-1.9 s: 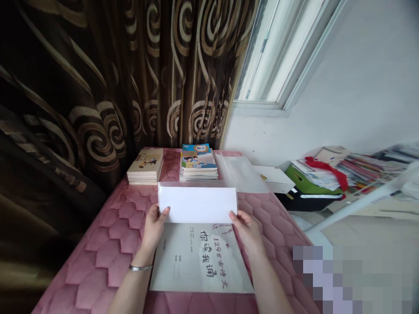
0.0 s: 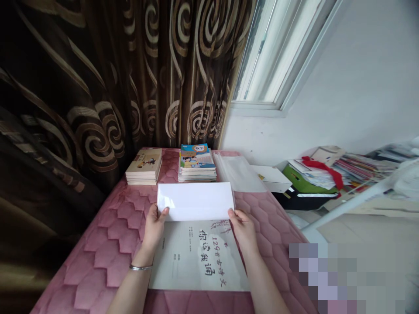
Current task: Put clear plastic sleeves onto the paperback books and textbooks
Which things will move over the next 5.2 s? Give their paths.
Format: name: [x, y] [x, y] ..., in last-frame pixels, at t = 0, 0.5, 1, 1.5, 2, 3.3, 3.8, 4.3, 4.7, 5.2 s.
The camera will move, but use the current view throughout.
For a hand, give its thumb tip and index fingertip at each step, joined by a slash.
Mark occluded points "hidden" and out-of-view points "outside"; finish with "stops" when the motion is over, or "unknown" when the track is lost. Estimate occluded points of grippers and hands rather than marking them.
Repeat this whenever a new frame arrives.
green and cream paperback book: [198, 238] [198, 238] [198, 239] [198, 238] [200, 246] [198, 250] [194, 234] [190, 222] [188, 223] [186, 222]
clear plastic book sleeve: [196, 202] [196, 203] [197, 203] [196, 202] [201, 212] [198, 248] [194, 234] [190, 222] [188, 223] [186, 222]
left hand: [167, 208]/[165, 206] [168, 208]/[165, 206] [168, 208]/[165, 206] [167, 207]/[165, 204] [167, 218]/[165, 212] [196, 218]/[192, 217] unknown
right hand: [229, 210]/[229, 216] [229, 210]/[230, 219] [229, 211]/[229, 216] [229, 211]/[227, 212] [233, 224]/[233, 220] [239, 257]/[234, 252] [221, 219]/[216, 217] [211, 221]/[207, 218] [213, 224]/[208, 218] [211, 211]/[206, 208]

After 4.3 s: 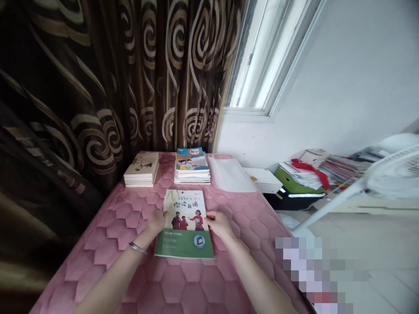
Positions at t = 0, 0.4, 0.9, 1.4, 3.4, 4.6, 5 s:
green and cream paperback book: [185, 221] [183, 221] [181, 221] [183, 222] [183, 226] [194, 231] [195, 234]
clear plastic book sleeve: [185, 221] [183, 221] [182, 221] [183, 223] [184, 225] [194, 230] [195, 232]
right hand: [205, 219]/[201, 217] [206, 222]/[202, 217] [205, 210]/[200, 208] [202, 194]/[201, 194] [198, 217]/[199, 219] [198, 258]/[187, 249] [199, 263]/[191, 255]

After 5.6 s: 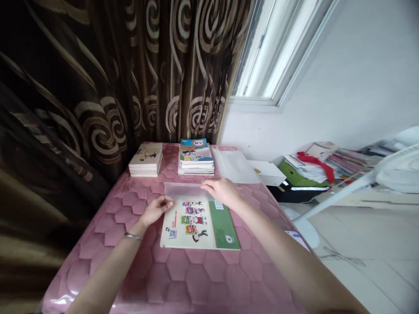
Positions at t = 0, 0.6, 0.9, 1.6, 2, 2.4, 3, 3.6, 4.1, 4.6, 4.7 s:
clear plastic book sleeve: [191, 195] [191, 181] [191, 182] [194, 186] stops
left hand: [172, 200]/[172, 202] [173, 176]/[171, 180] unknown
right hand: [203, 186]/[203, 187] [206, 257]/[197, 245] [206, 246]/[198, 244] [209, 246]/[202, 247] [215, 236]/[209, 236] [240, 232]/[236, 238] [235, 239]/[233, 235] [225, 247]/[220, 239] [224, 247]/[221, 239] [196, 237]/[193, 228] [202, 224]/[199, 226]

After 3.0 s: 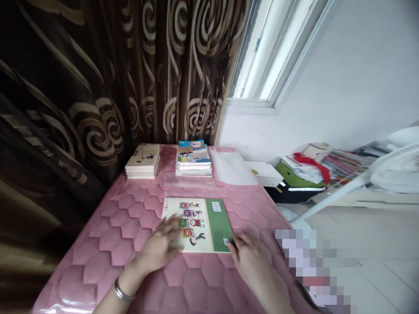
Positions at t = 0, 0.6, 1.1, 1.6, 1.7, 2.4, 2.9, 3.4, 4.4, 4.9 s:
green and cream paperback book: [196, 224] [194, 225] [195, 225] [198, 225] [197, 223] [200, 222] [197, 233] [196, 235] [190, 237] [193, 232]
left hand: [176, 248]/[184, 228] [160, 249]/[163, 235] [161, 248]/[163, 234] [163, 223]/[168, 221] [163, 217]/[163, 214] [164, 231]/[163, 232] [158, 232]/[156, 224] [157, 213]/[159, 205] [162, 213]/[159, 210] [166, 201]/[163, 202]
right hand: [233, 242]/[231, 238] [223, 250]/[218, 242] [223, 251]/[219, 242] [193, 241]/[190, 231] [199, 227]/[196, 229] [201, 196]/[203, 197] [199, 203]/[199, 209] [199, 207]/[199, 213] [185, 220]/[186, 226] [175, 224]/[172, 211]

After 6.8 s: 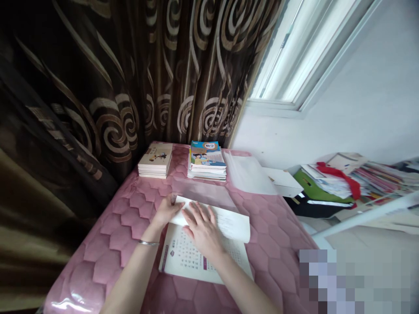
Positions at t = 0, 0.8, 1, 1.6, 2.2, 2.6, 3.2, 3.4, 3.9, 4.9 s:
right hand: [184, 226]/[182, 210] [230, 202]/[236, 192] unknown

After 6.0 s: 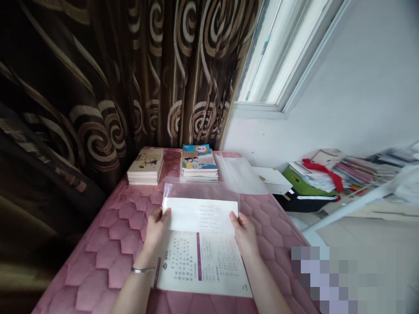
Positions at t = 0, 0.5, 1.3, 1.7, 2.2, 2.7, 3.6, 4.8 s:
right hand: [230, 213]/[227, 215] [232, 215]/[227, 216] [231, 217]/[226, 215] [230, 218]/[225, 217] [230, 219]/[225, 217] [230, 222]/[226, 219] [230, 217]/[227, 220] [232, 218]/[231, 222]

